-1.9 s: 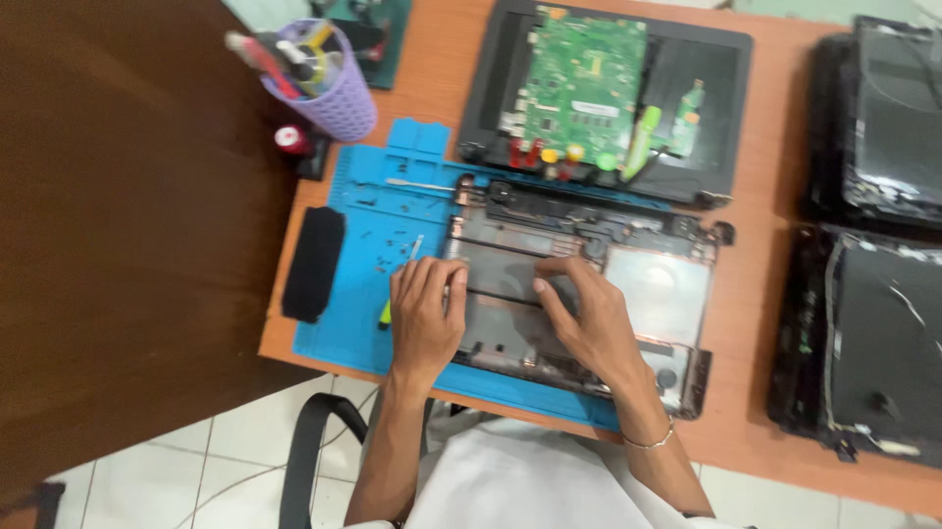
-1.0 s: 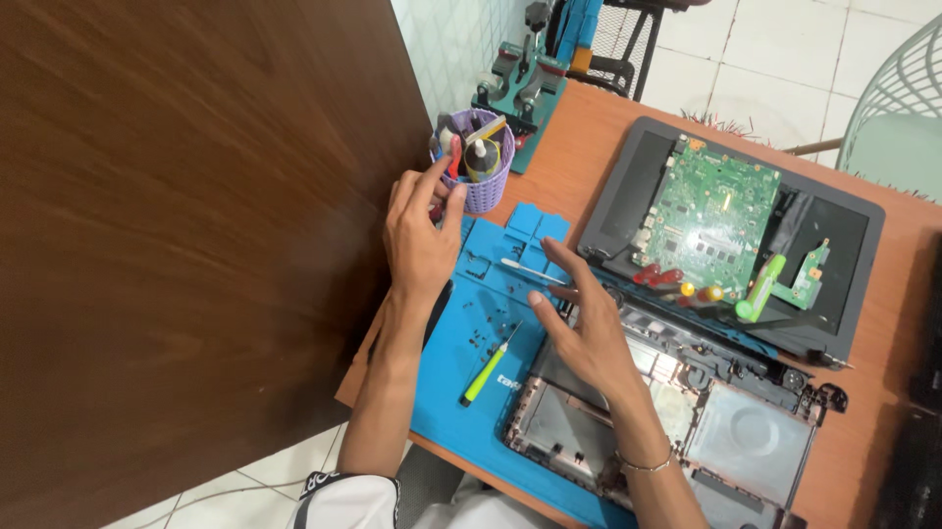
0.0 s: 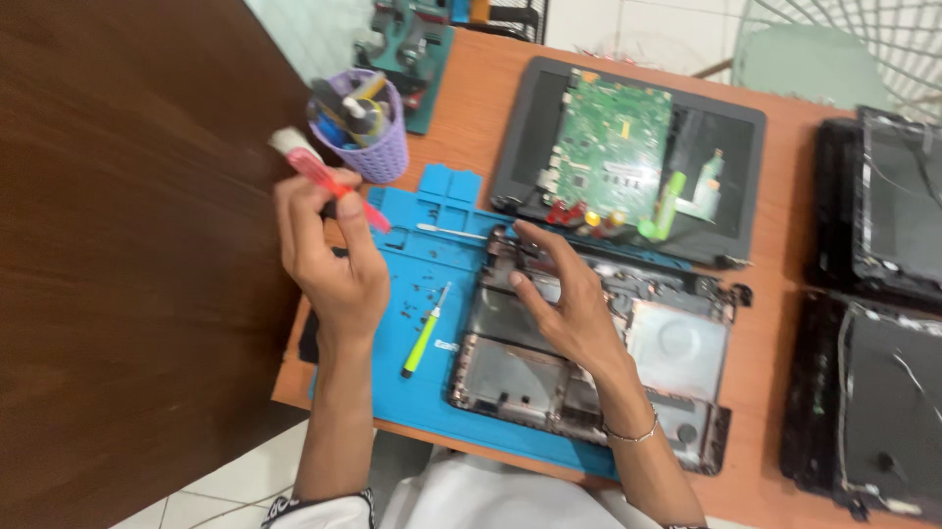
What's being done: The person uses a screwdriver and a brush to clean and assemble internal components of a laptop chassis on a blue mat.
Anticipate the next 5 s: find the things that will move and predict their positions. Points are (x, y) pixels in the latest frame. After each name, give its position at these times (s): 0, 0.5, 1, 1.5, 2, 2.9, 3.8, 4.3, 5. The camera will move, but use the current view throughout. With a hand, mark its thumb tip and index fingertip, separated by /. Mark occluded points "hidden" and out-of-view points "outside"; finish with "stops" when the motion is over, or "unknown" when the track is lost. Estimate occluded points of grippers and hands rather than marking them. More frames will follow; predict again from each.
pink toothbrush: (336, 185) (466, 245) (502, 238) (551, 217) (578, 200) (616, 190) (615, 199) (614, 202) (599, 204)
left hand: (349, 191)/(349, 180) (446, 271)/(446, 264) (466, 267)/(465, 258) (486, 245)/(503, 226) (497, 235)/(519, 217) (514, 228)/(538, 210) (515, 234)/(543, 211) (519, 234)/(543, 215) (507, 235)/(533, 218)
right hand: (515, 277)/(521, 225) (535, 287)/(545, 240) (568, 276)/(582, 231) (575, 273)/(584, 238) (584, 269)/(593, 234) (601, 271)/(611, 236) stops

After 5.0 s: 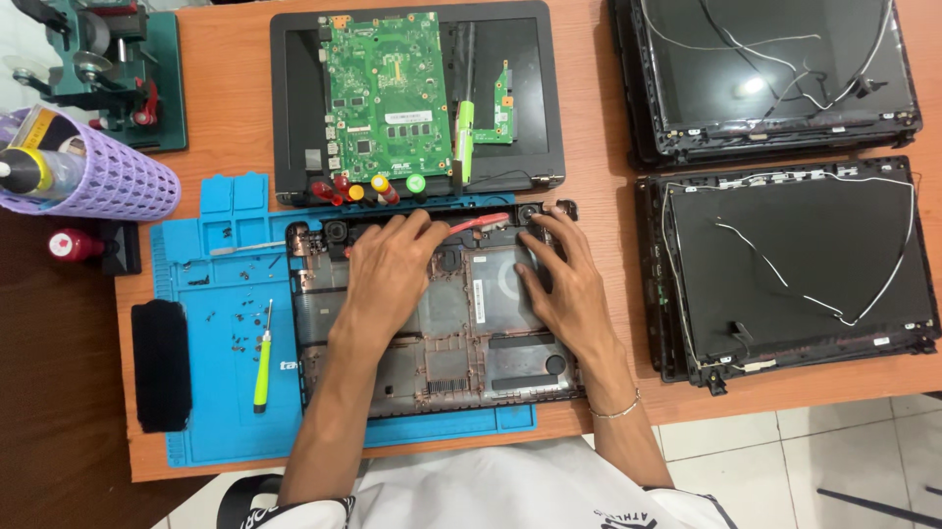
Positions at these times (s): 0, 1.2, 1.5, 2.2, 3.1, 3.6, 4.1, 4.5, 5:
pink toothbrush: (455, 229) (439, 236) (445, 231) (457, 225) (481, 228) (481, 232) (483, 231) (485, 225) (495, 222)
left hand: (419, 250)/(441, 227) (403, 251)/(424, 234) (409, 248)/(431, 225) (419, 252)/(441, 222) (441, 251)/(462, 227) (439, 260)/(462, 233) (442, 260)/(462, 232) (448, 255)/(467, 230) (456, 256)/(477, 225)

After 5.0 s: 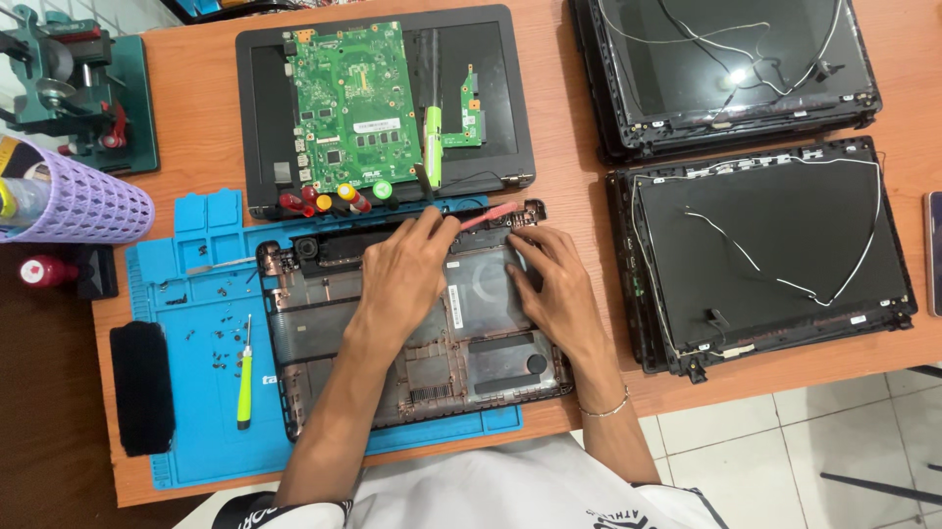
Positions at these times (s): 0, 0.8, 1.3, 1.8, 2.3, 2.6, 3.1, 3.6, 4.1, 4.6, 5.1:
pink toothbrush: (468, 223) (460, 248) (469, 243) (467, 256) (451, 255) (449, 260) (446, 250) (447, 249) (426, 254) (416, 251) (405, 266)
left hand: (432, 259)/(450, 227) (418, 275)/(441, 243) (432, 272)/(451, 247) (426, 286)/(448, 257) (408, 281)/(431, 259) (406, 282)/(433, 260) (409, 277)/(424, 255) (408, 281)/(428, 254) (393, 282)/(409, 257) (387, 281)/(397, 259) (368, 293)/(386, 267)
right hand: (511, 269)/(511, 237) (518, 263)/(516, 236) (522, 261)/(522, 234) (523, 259)/(523, 233) (525, 257)/(525, 229) (521, 259)/(521, 230) (517, 261)/(518, 232) (516, 260)/(516, 231) (504, 275)/(504, 234) (482, 259)/(473, 225) (476, 256)/(473, 226)

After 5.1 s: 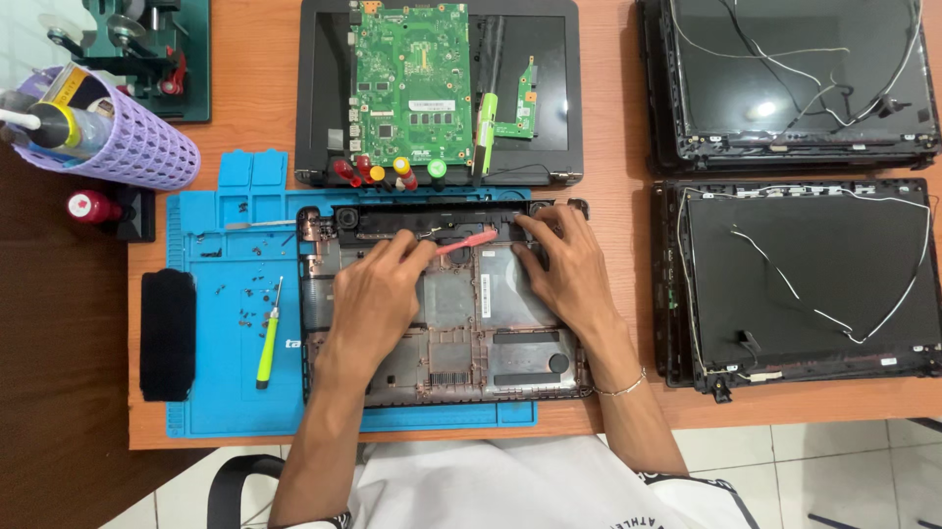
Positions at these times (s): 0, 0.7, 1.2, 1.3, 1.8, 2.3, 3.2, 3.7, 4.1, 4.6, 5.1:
pink toothbrush: (447, 248) (444, 250) (448, 229) (450, 229) (445, 224) (445, 223) (430, 221) (422, 229) (436, 221) (430, 222) (416, 222)
left hand: (408, 271)/(429, 247) (408, 274)/(425, 254) (423, 241)/(431, 234) (423, 237)/(431, 230) (408, 246)/(423, 226) (407, 246)/(431, 219) (390, 244)/(413, 216) (386, 251)/(407, 227) (393, 243)/(418, 217) (388, 244)/(413, 218) (376, 242)/(399, 217)

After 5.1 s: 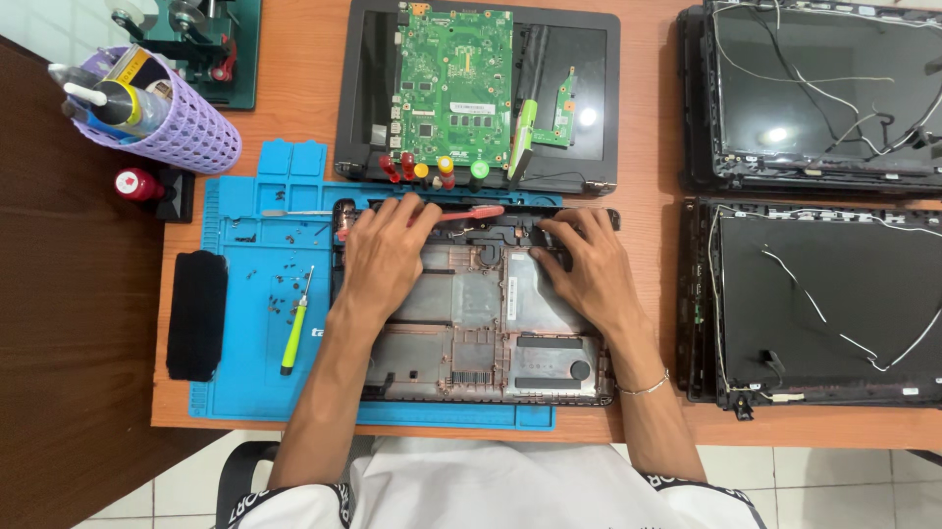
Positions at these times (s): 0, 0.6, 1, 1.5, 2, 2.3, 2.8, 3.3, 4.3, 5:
pink toothbrush: (447, 216) (439, 225) (446, 221) (461, 219) (468, 214) (473, 215) (476, 215) (478, 211) (496, 220) (498, 218)
left hand: (407, 233)/(432, 210) (404, 240)/(423, 224) (408, 235)/(431, 216) (422, 234)/(449, 213) (426, 230)/(452, 208) (433, 233)/(460, 209) (436, 231)/(466, 209) (437, 225)/(467, 204) (459, 243)/(486, 213) (463, 232)/(491, 207)
right hand: (535, 253)/(542, 225) (535, 253)/(542, 224) (535, 254)/(541, 225) (536, 253)/(545, 225) (540, 252)/(549, 226) (540, 254)/(554, 228) (545, 253)/(561, 227) (546, 253)/(564, 225) stops

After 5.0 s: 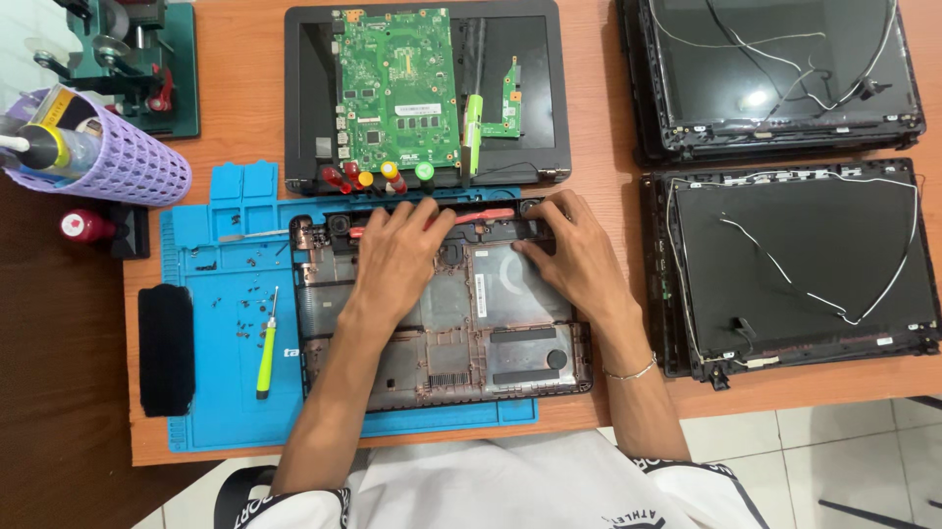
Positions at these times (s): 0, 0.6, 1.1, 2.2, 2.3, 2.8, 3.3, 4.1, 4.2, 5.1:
pink toothbrush: (459, 219) (458, 230) (441, 248) (418, 250) (420, 254) (425, 239) (432, 227) (427, 217) (434, 221) (434, 223)
left hand: (425, 238)/(450, 209) (421, 244)/(446, 225) (405, 261)/(428, 243) (377, 271)/(399, 252) (383, 272)/(401, 255) (391, 264)/(407, 244) (407, 238)/(425, 219) (393, 239)/(414, 218) stops
right hand: (517, 247)/(531, 215) (519, 247)/(531, 214) (517, 248)/(526, 213) (506, 248)/(507, 218) (505, 248)/(505, 218) (506, 249)/(506, 219) (503, 249)/(507, 218) (504, 250)/(509, 219) (502, 251)/(509, 218) (504, 252)/(516, 215)

